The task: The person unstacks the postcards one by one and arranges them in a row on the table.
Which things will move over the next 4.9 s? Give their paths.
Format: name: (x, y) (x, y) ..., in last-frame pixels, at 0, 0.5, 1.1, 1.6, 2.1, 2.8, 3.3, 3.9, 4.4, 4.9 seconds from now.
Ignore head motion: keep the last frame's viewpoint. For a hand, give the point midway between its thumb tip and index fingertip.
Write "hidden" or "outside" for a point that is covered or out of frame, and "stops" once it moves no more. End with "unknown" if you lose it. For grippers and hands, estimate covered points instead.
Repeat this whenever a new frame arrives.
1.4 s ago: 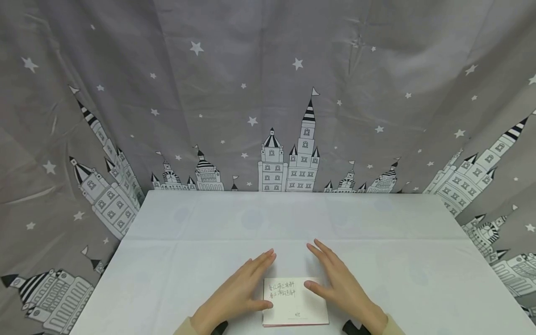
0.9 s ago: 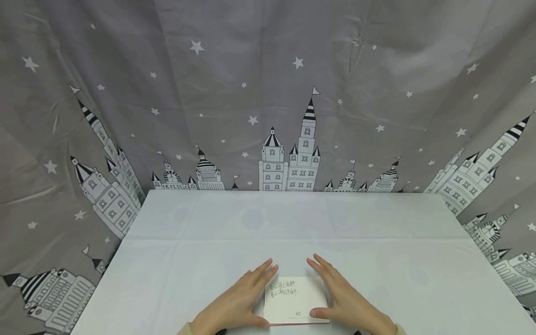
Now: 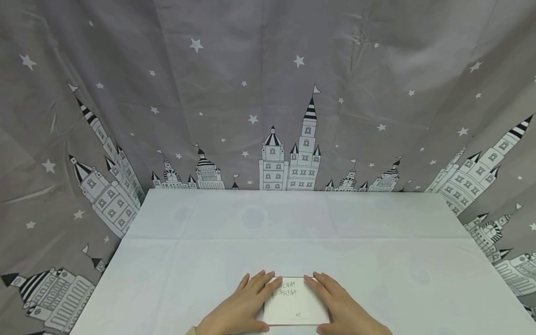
white postcard with handwriting: (296, 301) (296, 301) (295, 294) (288, 286) (279, 278) (268, 267) (263, 260) (258, 256) (251, 251) (246, 249)
left hand: (266, 301) (266, 301) (263, 294) (255, 286) (246, 279) (235, 268) (230, 262) (226, 257) (219, 252) (215, 250)
right hand: (300, 301) (301, 300) (301, 295) (295, 287) (287, 278) (276, 267) (270, 261) unknown

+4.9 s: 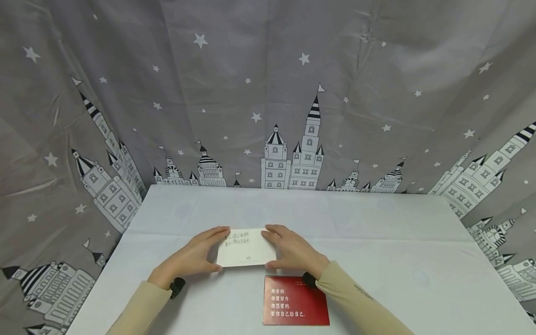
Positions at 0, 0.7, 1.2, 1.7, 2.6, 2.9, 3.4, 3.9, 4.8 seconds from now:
white postcard with handwriting: (247, 248) (241, 244) (237, 238) (235, 234) (233, 227) (231, 224) stops
left hand: (216, 248) (212, 244) (208, 238) (206, 234) (205, 227) (205, 224) stops
right hand: (255, 248) (249, 244) (244, 239) (242, 236) (240, 229) unknown

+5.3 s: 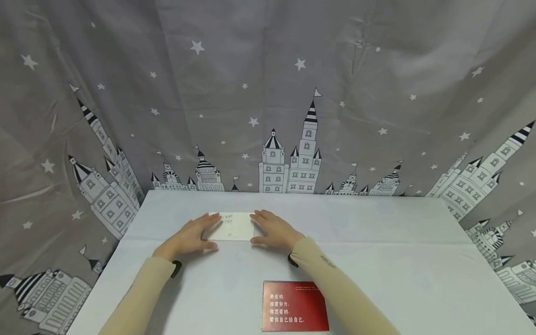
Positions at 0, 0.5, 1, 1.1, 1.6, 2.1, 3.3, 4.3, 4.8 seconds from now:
left hand: (210, 230) (218, 235) (230, 246) (232, 248) (242, 258) (250, 276) (267, 305) (270, 310) (270, 310)
right hand: (242, 227) (252, 233) (266, 237) (268, 238) (282, 249) (290, 267) (298, 300) (296, 307) (298, 305)

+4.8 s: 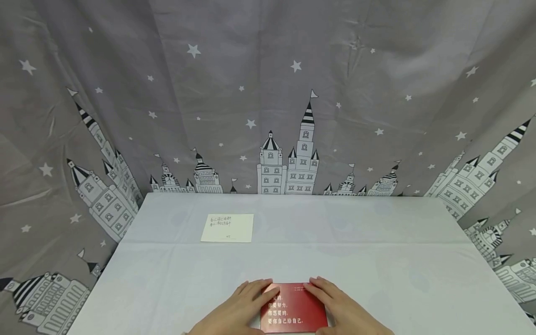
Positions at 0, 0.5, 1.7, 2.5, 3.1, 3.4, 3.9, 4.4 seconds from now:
red postcard with four lines of small text: (293, 307) (292, 298) (289, 283) (284, 271) (283, 263) (281, 259) (280, 253) (280, 246)
left hand: (268, 311) (263, 300) (255, 284) (252, 274) (250, 264) (250, 261) (249, 254) (250, 248)
right hand: (296, 306) (297, 299) (294, 283) (291, 273) (289, 265) (288, 261) (286, 256) (285, 249)

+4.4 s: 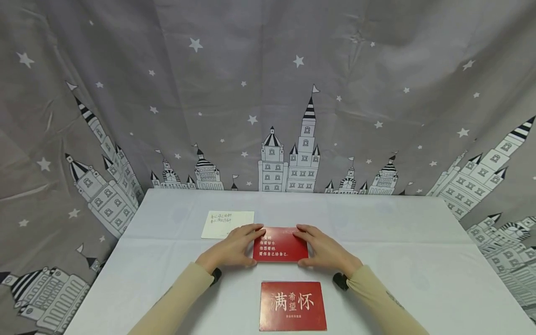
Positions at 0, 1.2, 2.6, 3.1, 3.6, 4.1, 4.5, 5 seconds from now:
red postcard with four lines of small text: (281, 244) (280, 234) (279, 227) stops
left hand: (251, 246) (251, 235) (250, 227) stops
right hand: (286, 247) (284, 236) (282, 228) (282, 227) (281, 227) (283, 228) stops

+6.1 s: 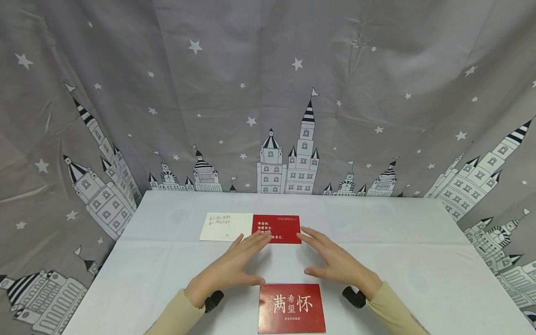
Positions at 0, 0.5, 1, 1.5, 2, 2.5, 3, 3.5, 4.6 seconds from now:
red postcard with large characters: (291, 308) (291, 308) (291, 308) (291, 308) (291, 308) (291, 309) (291, 308) (291, 308) (296, 298)
left hand: (258, 257) (263, 277) (267, 294) (269, 316) (270, 321) (271, 317) (270, 313) (266, 309) (268, 298)
right hand: (291, 252) (293, 267) (297, 286) (299, 303) (294, 316) (291, 314) (290, 313) (294, 310) (298, 300)

